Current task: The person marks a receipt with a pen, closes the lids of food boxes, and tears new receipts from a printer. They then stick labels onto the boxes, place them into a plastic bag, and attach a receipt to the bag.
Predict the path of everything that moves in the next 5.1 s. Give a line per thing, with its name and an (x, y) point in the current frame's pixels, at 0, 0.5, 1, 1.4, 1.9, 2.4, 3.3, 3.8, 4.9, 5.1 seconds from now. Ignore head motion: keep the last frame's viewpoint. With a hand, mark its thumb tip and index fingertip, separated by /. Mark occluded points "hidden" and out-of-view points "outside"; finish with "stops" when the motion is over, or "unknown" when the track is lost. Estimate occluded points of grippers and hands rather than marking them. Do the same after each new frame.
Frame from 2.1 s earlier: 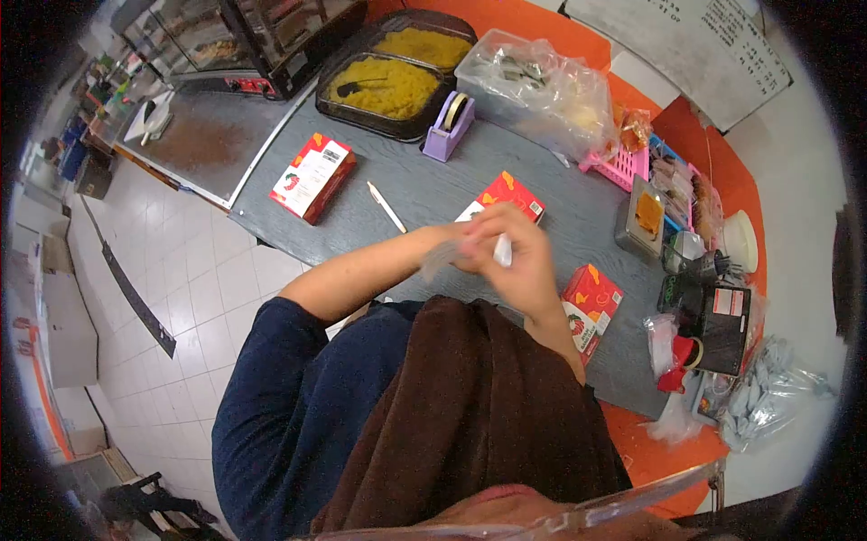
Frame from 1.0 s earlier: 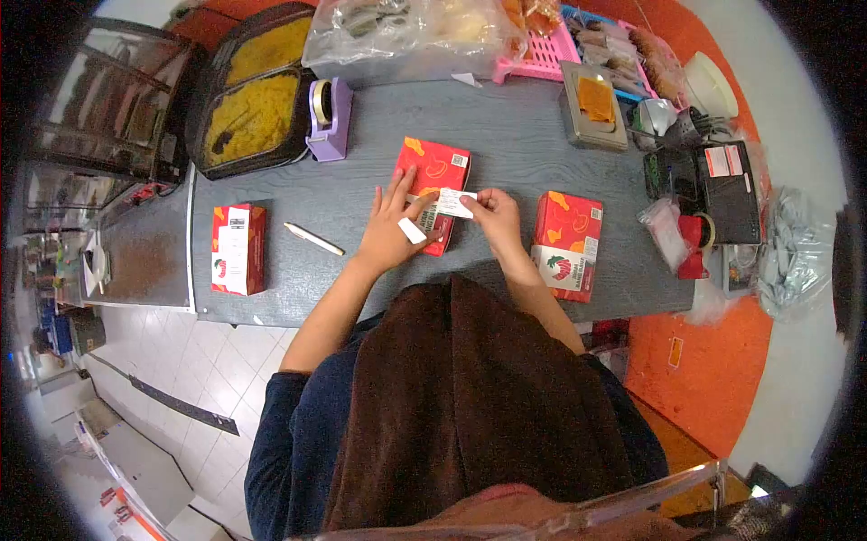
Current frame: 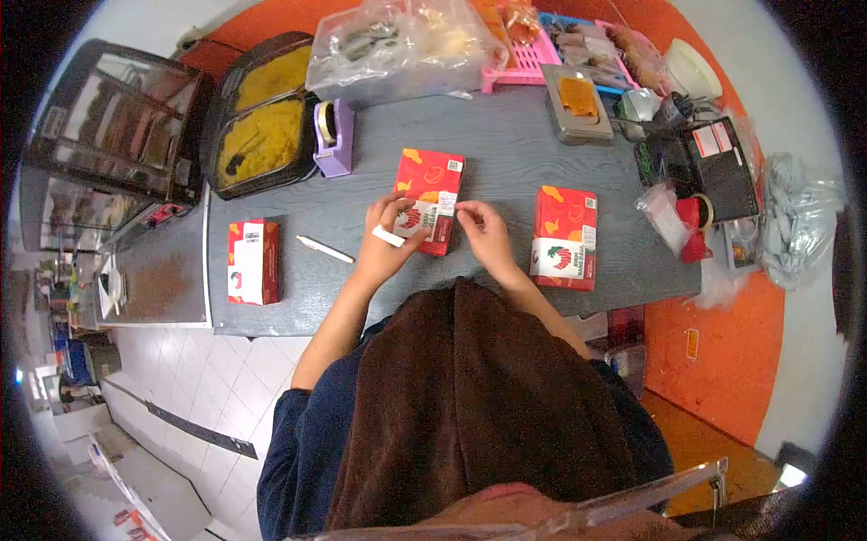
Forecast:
small white label: (389, 237) (403, 253) (313, 298) (239, 313) (179, 313) (160, 309) (202, 254) (208, 251) (216, 250) (208, 251)
left hand: (425, 233)/(410, 202) (372, 237)/(358, 217) (285, 295)/(281, 292) (210, 298)/(225, 298) (169, 313)/(174, 314) (160, 320)/(156, 302) (178, 271)/(174, 265) (206, 270)/(196, 258) unknown
right hand: (456, 218)/(460, 206) (423, 260)/(421, 253) (359, 308)/(339, 309) (263, 348)/(244, 346) (172, 300)/(177, 294) (157, 300)/(158, 291) (199, 256)/(206, 254) (211, 253)/(220, 248) stops

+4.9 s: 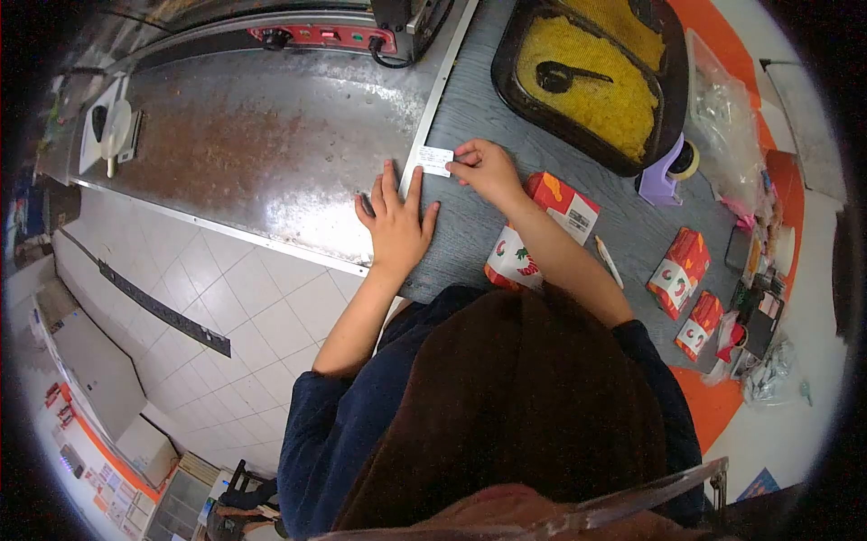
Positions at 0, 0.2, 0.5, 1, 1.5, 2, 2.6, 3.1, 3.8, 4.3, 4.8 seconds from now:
red food box with receipt: (545, 231) (545, 231) (545, 231) (545, 231) (551, 241) (597, 275) (711, 286) (729, 300) (715, 316) (734, 319) (736, 322)
red food box: (679, 272) (679, 272) (679, 272) (679, 272) (679, 272) (679, 272) (679, 272) (679, 272) (664, 325) (695, 318) (692, 317)
red food box: (699, 325) (699, 325) (699, 325) (699, 325) (699, 325) (699, 325) (709, 335) (721, 326) (691, 343) (712, 329) (706, 322)
right hand: (448, 167)/(456, 155) (451, 167)/(458, 156) (455, 167)/(460, 156) (509, 185)/(515, 166) (649, 308)/(653, 304) (684, 341)/(691, 340) (697, 343)/(722, 334) (698, 312)/(706, 301) (726, 340)/(713, 313) (719, 339)/(720, 330) (713, 387)/(714, 381)

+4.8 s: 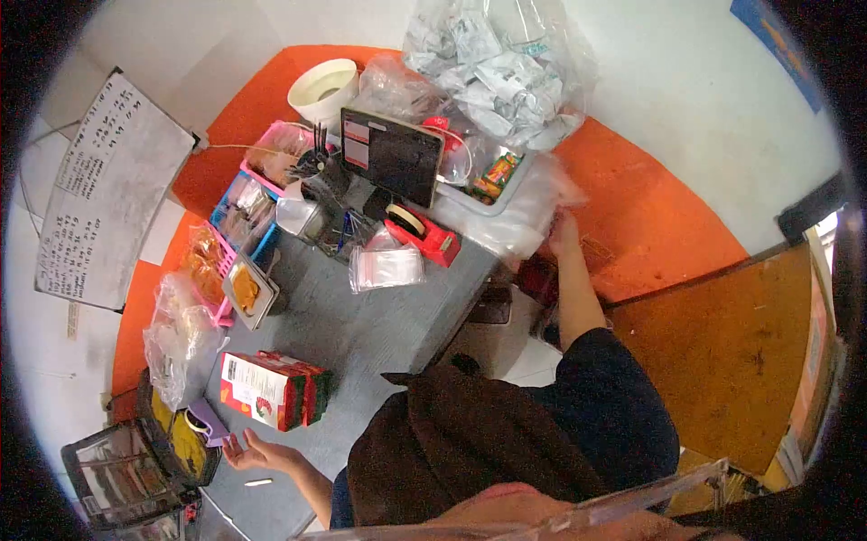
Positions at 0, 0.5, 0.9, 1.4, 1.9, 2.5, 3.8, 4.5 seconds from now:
clear plastic bag: (553, 200) hidden hidden hidden (461, 276) (411, 457) (355, 413) (353, 422)
left hand: (244, 432)/(225, 443) (262, 453)/(236, 471) (287, 518)/(274, 537) (286, 537)/outside (334, 503)/(315, 489) outside/(347, 540) (347, 475)/(341, 470) (283, 494)/(277, 496)
right hand: (557, 208)/(548, 203) (318, 188)/(310, 191) (214, 288)/(212, 288) (331, 155)/(331, 144) (409, 456)/(385, 434) (408, 511)/(384, 500) (341, 460)/(347, 453) (336, 440)/(303, 433)

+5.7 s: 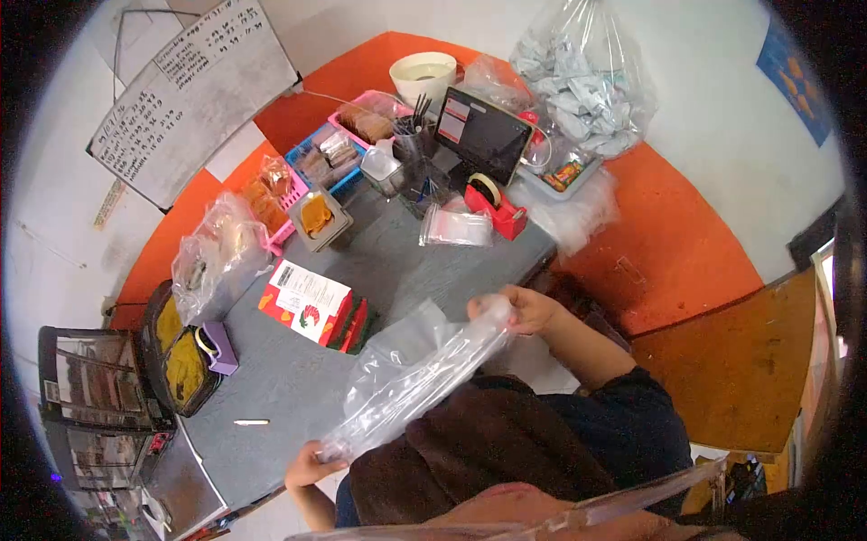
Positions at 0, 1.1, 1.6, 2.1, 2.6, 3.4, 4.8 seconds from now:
red food box with receipt: (305, 302) (305, 302) (305, 302) (305, 305) (294, 338) (296, 333) (435, 310)
red food box: (358, 330) (358, 330) (358, 330) (353, 345) (346, 343) (348, 350) hidden
red food box: (345, 325) (345, 325) (345, 325) (342, 336) (332, 342) (334, 349) hidden
clear plastic bag: (413, 376) (440, 337) (443, 332) (443, 332) (443, 332) (443, 332) (462, 343)
left hand: (322, 463)/(326, 453) (386, 386)/(381, 383) (366, 360)/(336, 364) (316, 359)/(345, 329) (267, 377)/(278, 353) (282, 382)/(292, 364) (377, 341)/(396, 331)
right hand: (501, 336)/(471, 334) (476, 259)/(474, 259) (419, 310)/(409, 305) (329, 284)/(318, 302) (337, 261)/(335, 276) (298, 277)/(298, 281) (463, 273)/(456, 265)

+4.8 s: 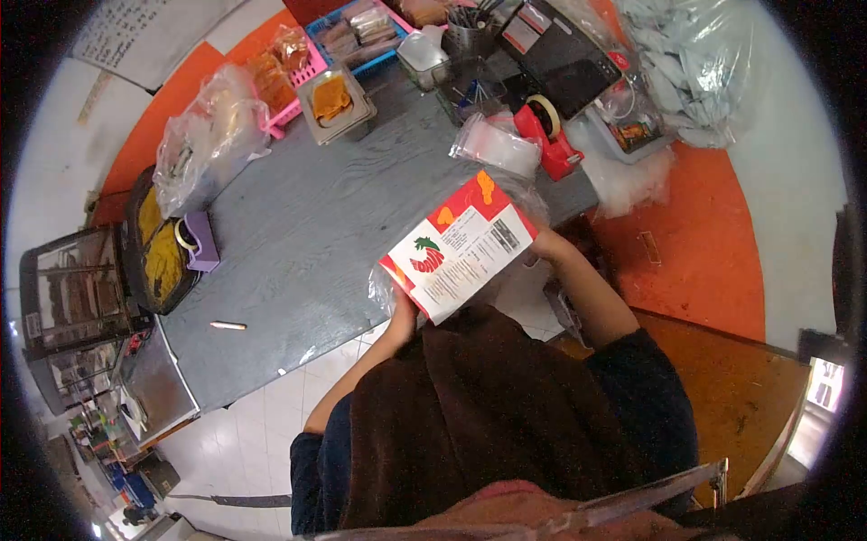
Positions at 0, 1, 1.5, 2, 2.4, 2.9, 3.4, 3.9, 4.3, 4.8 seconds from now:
red food box with receipt: (458, 248) (456, 241) (374, 225) stops
clear plastic bag: (467, 270) (453, 254) (385, 236) (400, 247) (413, 261) (419, 260) (420, 258) (418, 256) (420, 255) (426, 258)
clear plastic glove: hidden hidden hidden hidden (417, 59) (415, 51) (416, 51) (421, 54) (426, 40) (420, 52)
left hand: (381, 270)/(403, 253) (428, 319)/(402, 276) (375, 292)/(359, 273) (366, 322)/(348, 310) (378, 331)/(364, 325) (378, 336)/(365, 328) (384, 335)/(371, 327) stops
right hand: (501, 211)/(491, 195) (511, 224)/(510, 203) (439, 202)/(430, 191) (443, 64)/(446, 50) (410, 39)/(409, 38) (415, 29)/(414, 26) (392, 28)/(394, 31) (415, 35)/(415, 32) (402, 18)/(400, 19) (410, 34)/(412, 34)

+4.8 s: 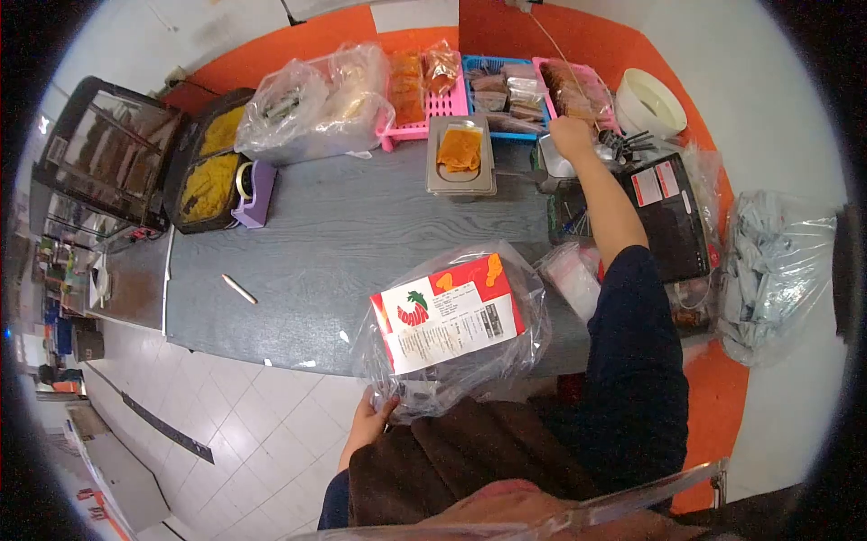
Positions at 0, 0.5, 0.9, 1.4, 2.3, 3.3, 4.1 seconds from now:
red food box with receipt: (447, 312) (447, 312) (447, 312) (447, 312) (441, 423) (441, 315) (471, 313)
clear plastic bag: (452, 333) (452, 328) (444, 338) (417, 362) (420, 412) (419, 306) (438, 332)
clear plastic glove: (557, 153) (562, 150) (578, 186) hidden hidden hidden hidden
left hand: (398, 399)/(388, 385) (401, 406)/(398, 397) (395, 424)/(401, 416) (349, 403)/(328, 395) (254, 402)/(289, 273) (436, 257)/(435, 250) (436, 321)/(437, 297)
right hand: (559, 131)/(560, 132) (569, 132)/(568, 129) (581, 255)/(573, 239) (466, 404)/(462, 387) (489, 218)/(467, 187) (506, 359)/(557, 320) (392, 355)/(395, 311)

